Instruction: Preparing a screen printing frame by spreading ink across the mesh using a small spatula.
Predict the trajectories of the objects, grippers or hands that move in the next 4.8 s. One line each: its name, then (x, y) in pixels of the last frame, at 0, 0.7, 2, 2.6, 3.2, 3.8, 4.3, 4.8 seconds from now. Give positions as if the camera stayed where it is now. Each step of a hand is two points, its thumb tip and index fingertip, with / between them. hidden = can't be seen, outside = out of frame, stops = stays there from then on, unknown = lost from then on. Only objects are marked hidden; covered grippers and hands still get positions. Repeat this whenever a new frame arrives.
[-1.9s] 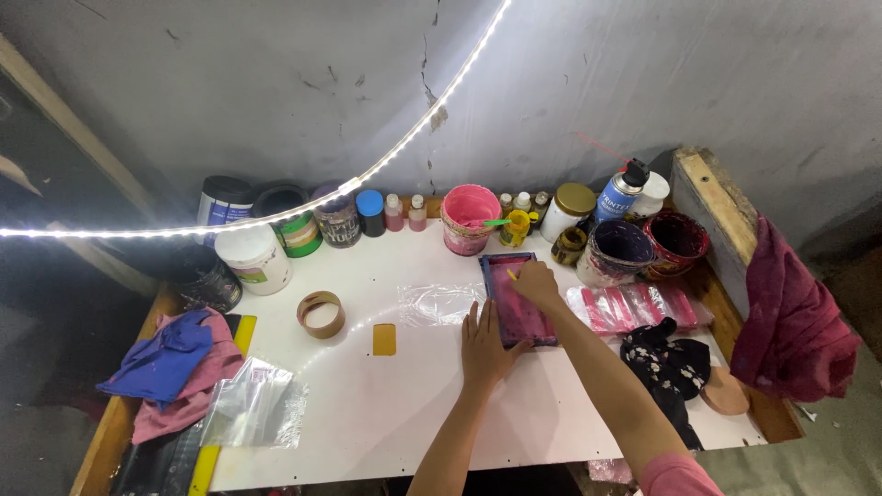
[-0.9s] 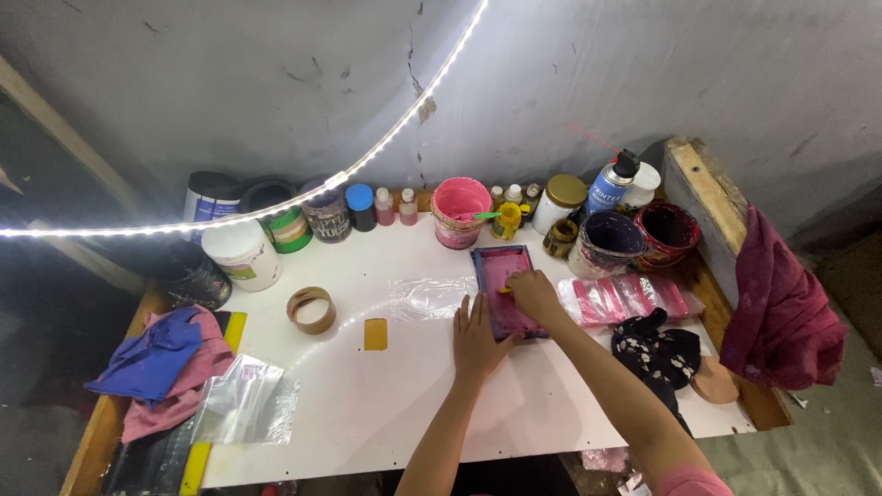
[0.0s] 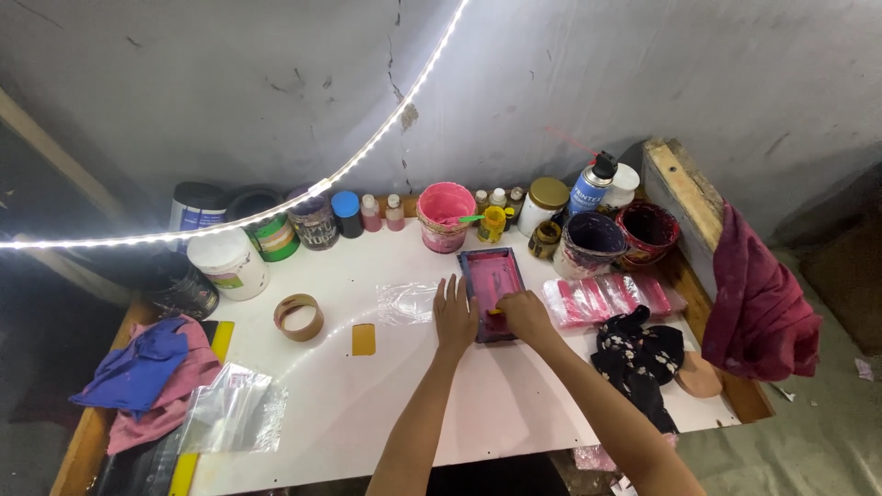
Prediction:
small yellow spatula: (496, 311) (499, 258) (519, 285) (511, 278) (494, 276) (495, 269) (498, 304) (502, 286)
right hand: (505, 308)/(498, 312) (504, 260)/(498, 260) (513, 293)/(519, 295) (508, 278)/(520, 286) (494, 278)/(498, 282) (498, 272)/(494, 269) (502, 304)/(499, 305) (507, 289)/(503, 287)

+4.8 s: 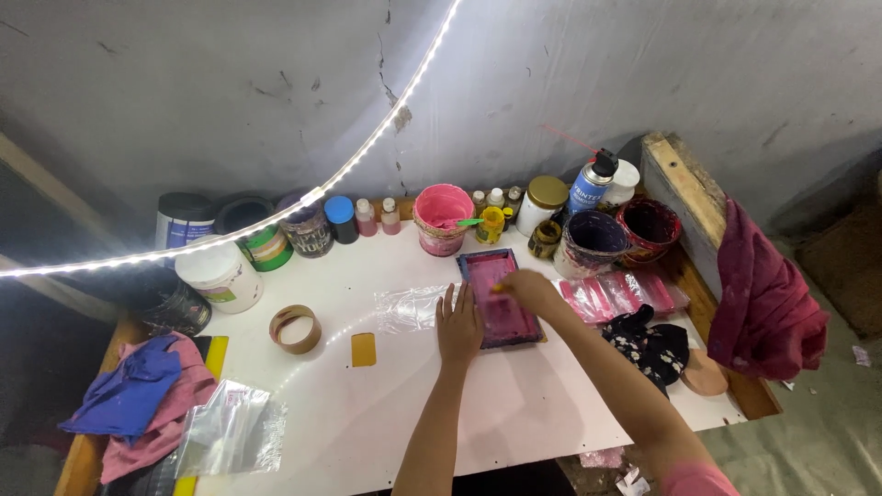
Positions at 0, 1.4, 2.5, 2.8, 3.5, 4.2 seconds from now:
right hand: (503, 293)/(499, 291) (508, 300)/(514, 304) (503, 284)/(509, 287) (485, 285)/(497, 291) (485, 274)/(496, 281) (497, 286)/(490, 290)

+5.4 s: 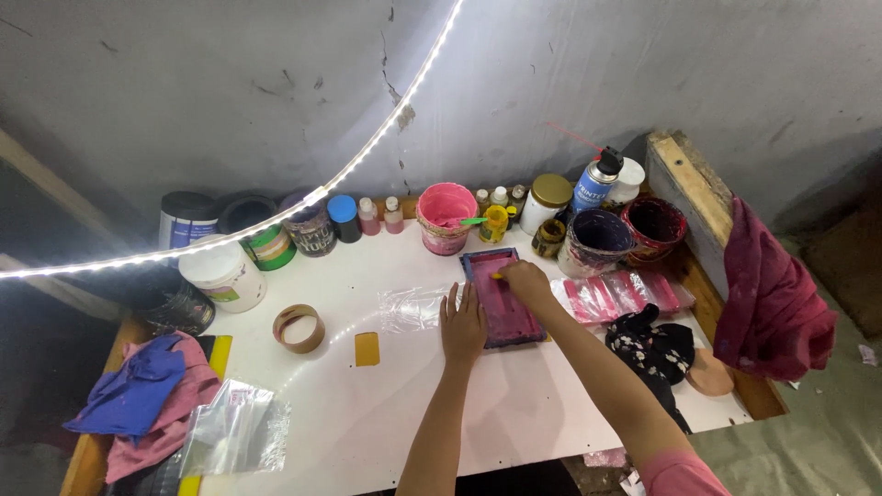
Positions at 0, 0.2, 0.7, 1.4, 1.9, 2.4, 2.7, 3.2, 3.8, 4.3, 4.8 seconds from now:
small yellow spatula: (498, 276) (502, 288) (517, 331) (495, 298) (494, 284) (500, 272) (493, 267) (498, 298) (507, 290) (498, 280) (512, 318)
right hand: (507, 276)/(501, 276) (511, 288)/(502, 288) (525, 334)/(515, 331) (493, 304)/(501, 309) (486, 279)/(499, 288) (500, 276)/(505, 280) (496, 271)/(494, 267) (507, 294)/(500, 294) (514, 298)/(507, 296) (507, 276)/(504, 280) (521, 321)/(514, 317)

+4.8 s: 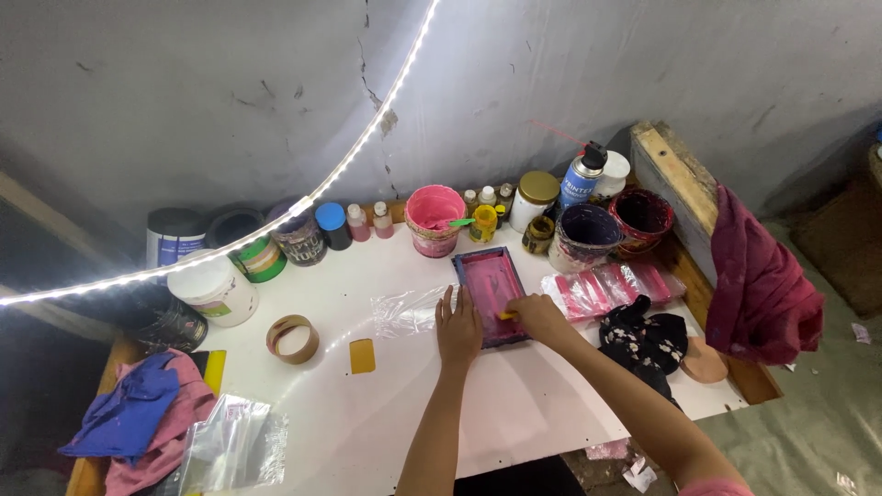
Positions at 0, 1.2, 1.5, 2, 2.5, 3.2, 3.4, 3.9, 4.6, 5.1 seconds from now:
small yellow spatula: (506, 316) (494, 287) (496, 283) (500, 276) (488, 271) (475, 263) (476, 269) (475, 281) (489, 319) (486, 263)
left hand: (474, 308)/(466, 288) (476, 309)/(468, 287) (478, 309)/(469, 287) (477, 310)/(469, 287) (475, 310)/(468, 287) (474, 309)/(467, 286) (478, 307)/(467, 287) (513, 344)/(467, 297) stops
right hand: (515, 318)/(508, 315) (500, 291)/(502, 296) (488, 282)/(505, 287) (504, 278)/(509, 283) (492, 272)/(499, 274) (480, 265)/(483, 265) (480, 273)/(483, 269) (480, 281)/(483, 279) (497, 323)/(493, 319) (494, 263)/(490, 265)

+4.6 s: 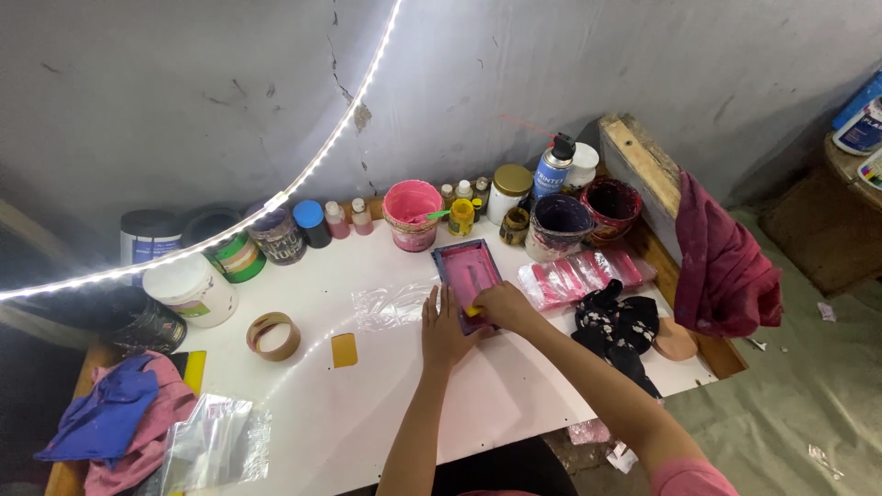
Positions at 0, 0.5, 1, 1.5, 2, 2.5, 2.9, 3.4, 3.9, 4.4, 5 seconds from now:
small yellow spatula: (473, 310) (468, 256) (476, 280) (492, 313) (479, 278) (482, 281) (464, 266) (464, 277) (474, 307) (472, 260) (478, 285)
right hand: (481, 313)/(476, 310) (475, 255)/(472, 258) (483, 278)/(477, 278) (501, 310)/(493, 310) (483, 282)/(490, 284) (473, 282)/(492, 288) (468, 266)/(475, 265) (475, 268)/(471, 274) (485, 303)/(479, 308) (482, 258)/(479, 261) (491, 283)/(482, 284)

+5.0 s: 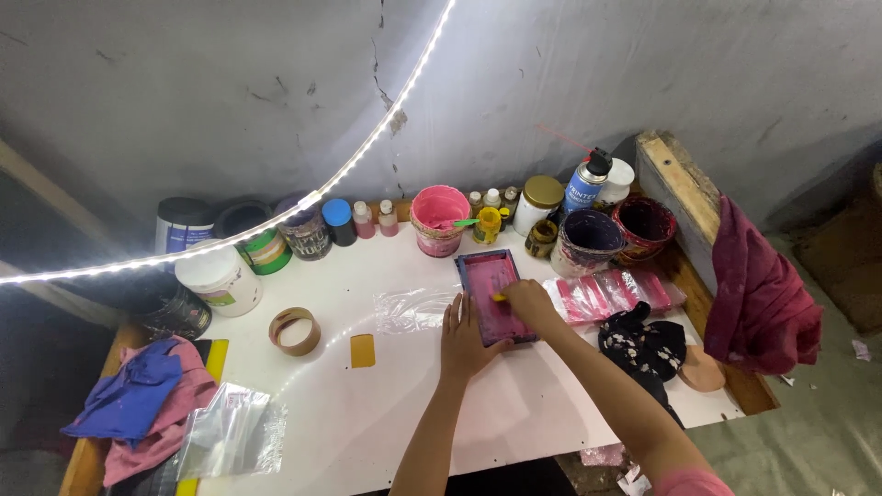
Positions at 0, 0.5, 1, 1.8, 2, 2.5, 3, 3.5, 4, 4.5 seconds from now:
small yellow spatula: (499, 296) (511, 323) (497, 292) (485, 287) (499, 272) (491, 272) (484, 272) (493, 317) (494, 267) (499, 297)
right hand: (512, 295)/(503, 295) (518, 323)/(513, 323) (502, 301)/(504, 301) (481, 285)/(491, 293) (497, 272)/(507, 277) (491, 274)/(500, 277) (493, 268)/(491, 271) (502, 314)/(496, 315) (500, 266)/(497, 267) (507, 297)/(501, 295)

